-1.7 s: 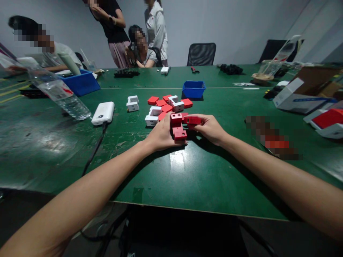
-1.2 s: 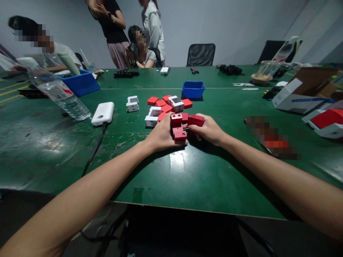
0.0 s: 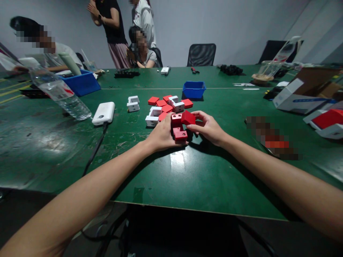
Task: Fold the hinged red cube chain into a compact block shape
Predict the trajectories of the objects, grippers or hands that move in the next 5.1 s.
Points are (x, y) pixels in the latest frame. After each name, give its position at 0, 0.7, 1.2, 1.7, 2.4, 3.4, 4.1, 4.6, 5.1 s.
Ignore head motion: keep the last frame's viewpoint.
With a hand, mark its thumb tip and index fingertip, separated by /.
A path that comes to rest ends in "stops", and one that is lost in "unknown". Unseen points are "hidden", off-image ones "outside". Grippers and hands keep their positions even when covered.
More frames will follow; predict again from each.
flat red plastic block: (188, 119) (189, 121) (188, 123) (188, 123) (188, 124) (187, 125) (187, 126) (187, 126) (184, 125)
right hand: (186, 127)/(189, 117) (187, 132)/(192, 117) (191, 127)/(188, 119) (189, 130)/(188, 120) (185, 135)/(187, 113) (186, 134)/(184, 114) (185, 136)/(184, 115) (185, 136)/(183, 114) (185, 134)/(183, 112)

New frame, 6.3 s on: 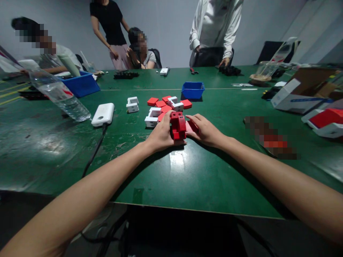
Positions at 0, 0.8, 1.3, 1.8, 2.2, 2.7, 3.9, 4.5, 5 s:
right hand: (185, 133)/(184, 118) (187, 121)/(190, 118) (189, 127)/(191, 118) (190, 131)/(188, 122) (189, 130)/(183, 121) (185, 129)/(186, 118) (189, 128)/(195, 119) (187, 129)/(189, 120) (185, 124)/(191, 122)

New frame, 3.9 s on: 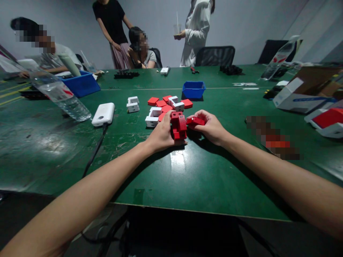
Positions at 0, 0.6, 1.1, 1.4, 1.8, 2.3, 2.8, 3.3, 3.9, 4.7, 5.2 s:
right hand: (190, 128)/(196, 119) (188, 129)/(190, 120) (186, 123)/(192, 122) (186, 123)/(192, 125) (186, 126)/(187, 121) (191, 127)/(190, 118) (190, 125)/(191, 117) (189, 122)/(192, 112) (188, 123)/(193, 118) (190, 127)/(195, 117) (189, 130)/(191, 121)

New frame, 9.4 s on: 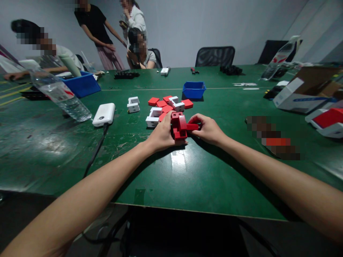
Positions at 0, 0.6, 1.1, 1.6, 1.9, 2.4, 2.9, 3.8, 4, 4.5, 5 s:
right hand: (190, 131)/(190, 125) (186, 135)/(187, 123) (186, 132)/(191, 124) (188, 128)/(193, 119) (190, 129)/(191, 124) (192, 130)/(190, 125) (192, 127)/(190, 123) (187, 132)/(189, 121) (185, 133)/(188, 121) (185, 135)/(188, 123) (190, 127)/(190, 116)

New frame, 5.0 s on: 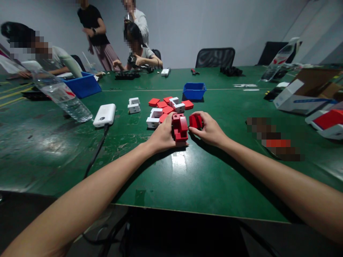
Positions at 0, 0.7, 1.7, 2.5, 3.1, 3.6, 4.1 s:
left hand: (189, 146)/(181, 115) (189, 146)/(182, 115) (188, 146)/(181, 116) (189, 147)/(182, 117) (190, 147)/(180, 121) stops
right hand: (191, 128)/(191, 117) (191, 130)/(193, 117) (191, 128)/(194, 126) (191, 122)/(196, 119) (193, 124)/(197, 122) stops

